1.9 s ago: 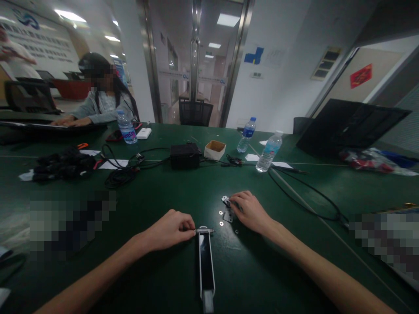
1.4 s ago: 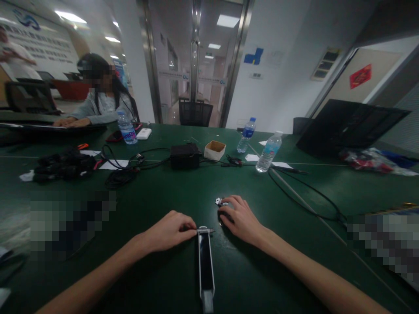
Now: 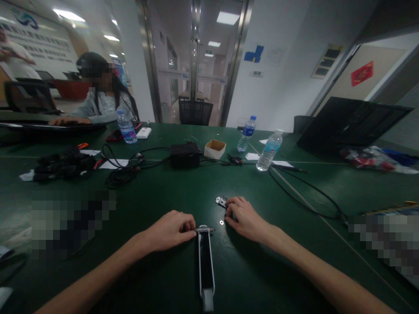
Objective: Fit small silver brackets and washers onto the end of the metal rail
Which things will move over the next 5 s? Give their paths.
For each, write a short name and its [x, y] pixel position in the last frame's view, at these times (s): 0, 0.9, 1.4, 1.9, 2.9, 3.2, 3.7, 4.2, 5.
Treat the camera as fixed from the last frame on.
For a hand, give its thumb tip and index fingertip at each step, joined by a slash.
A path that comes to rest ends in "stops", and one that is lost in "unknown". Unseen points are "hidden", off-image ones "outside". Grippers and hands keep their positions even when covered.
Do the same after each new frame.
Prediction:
small silver washer: [225, 216] [224, 217] [223, 217] [214, 233] hidden hidden hidden hidden hidden
left hand: [195, 234]/[195, 235] [194, 235]/[195, 234] [194, 226]/[193, 226] [212, 242]/[214, 244] [187, 230]/[189, 231] [191, 235]/[194, 235] [194, 232]/[196, 233] [198, 232]/[198, 236] [202, 234]/[204, 233]
right hand: [227, 218]/[228, 220] [227, 216]/[227, 218] [226, 219]/[223, 219] [218, 246]/[214, 252] [219, 235]/[219, 233] [219, 233]/[218, 232] [218, 232]/[217, 233] [217, 236]/[219, 236] [221, 195]/[218, 190]

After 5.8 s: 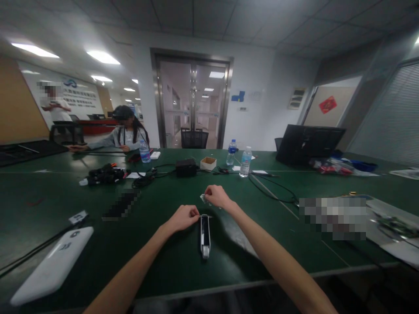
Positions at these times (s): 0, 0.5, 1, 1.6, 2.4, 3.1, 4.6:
small silver bracket: [204, 199] [193, 210] [190, 219] [191, 218] [192, 219] hidden hidden
small silver bracket: [220, 199] [220, 199] [220, 199] [220, 199] [220, 199] [217, 200] [205, 210]
left hand: [201, 216]/[200, 215] [196, 202]/[196, 204] [194, 212]/[191, 211] [194, 212]/[192, 211] [193, 213]/[192, 213] [194, 218]/[194, 217] [191, 214]/[190, 216]
right hand: [208, 195]/[206, 195] [198, 204]/[197, 205] [213, 217]/[211, 219] [211, 217]/[210, 218] [208, 213]/[209, 213] [217, 199]/[219, 200] [209, 211]/[208, 213]

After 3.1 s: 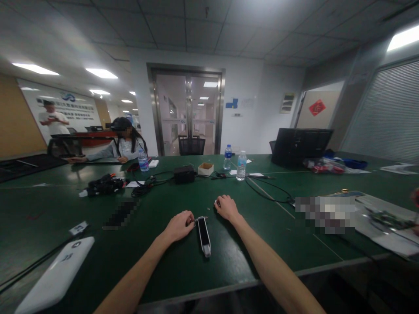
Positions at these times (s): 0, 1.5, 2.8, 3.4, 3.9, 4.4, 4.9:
small silver bracket: [215, 205] [203, 215] [208, 218] stops
small silver washer: hidden hidden hidden hidden [225, 210] [220, 205] [206, 214]
right hand: [215, 203]/[218, 205] [208, 216]/[207, 218] [229, 206]/[226, 205] [228, 208]/[226, 208] [230, 212]/[225, 210] [224, 208]/[220, 205] [209, 216]/[208, 212]

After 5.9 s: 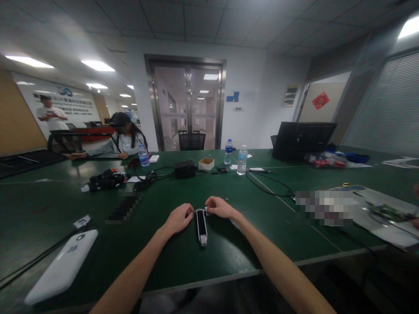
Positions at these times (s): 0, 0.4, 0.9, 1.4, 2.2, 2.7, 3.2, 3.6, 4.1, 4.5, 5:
right hand: [208, 210]/[206, 206] [216, 201]/[211, 198] [211, 204]/[210, 204] [211, 203]/[209, 203] [199, 210]/[198, 211] [198, 212]/[197, 212] [202, 206]/[202, 207] [207, 206]/[207, 207] stops

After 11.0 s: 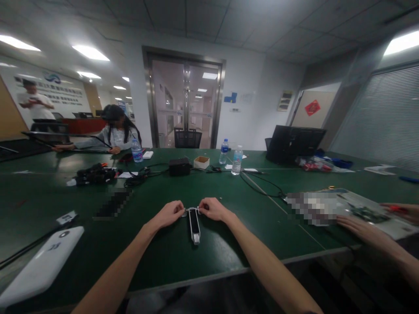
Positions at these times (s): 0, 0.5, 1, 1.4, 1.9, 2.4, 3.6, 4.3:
small silver washer: hidden hidden [219, 198] [205, 202] hidden hidden hidden hidden
right hand: [201, 210]/[200, 211] [205, 205]/[205, 203] [222, 199]/[219, 200] [208, 203]/[204, 204] [201, 211]/[199, 210] stops

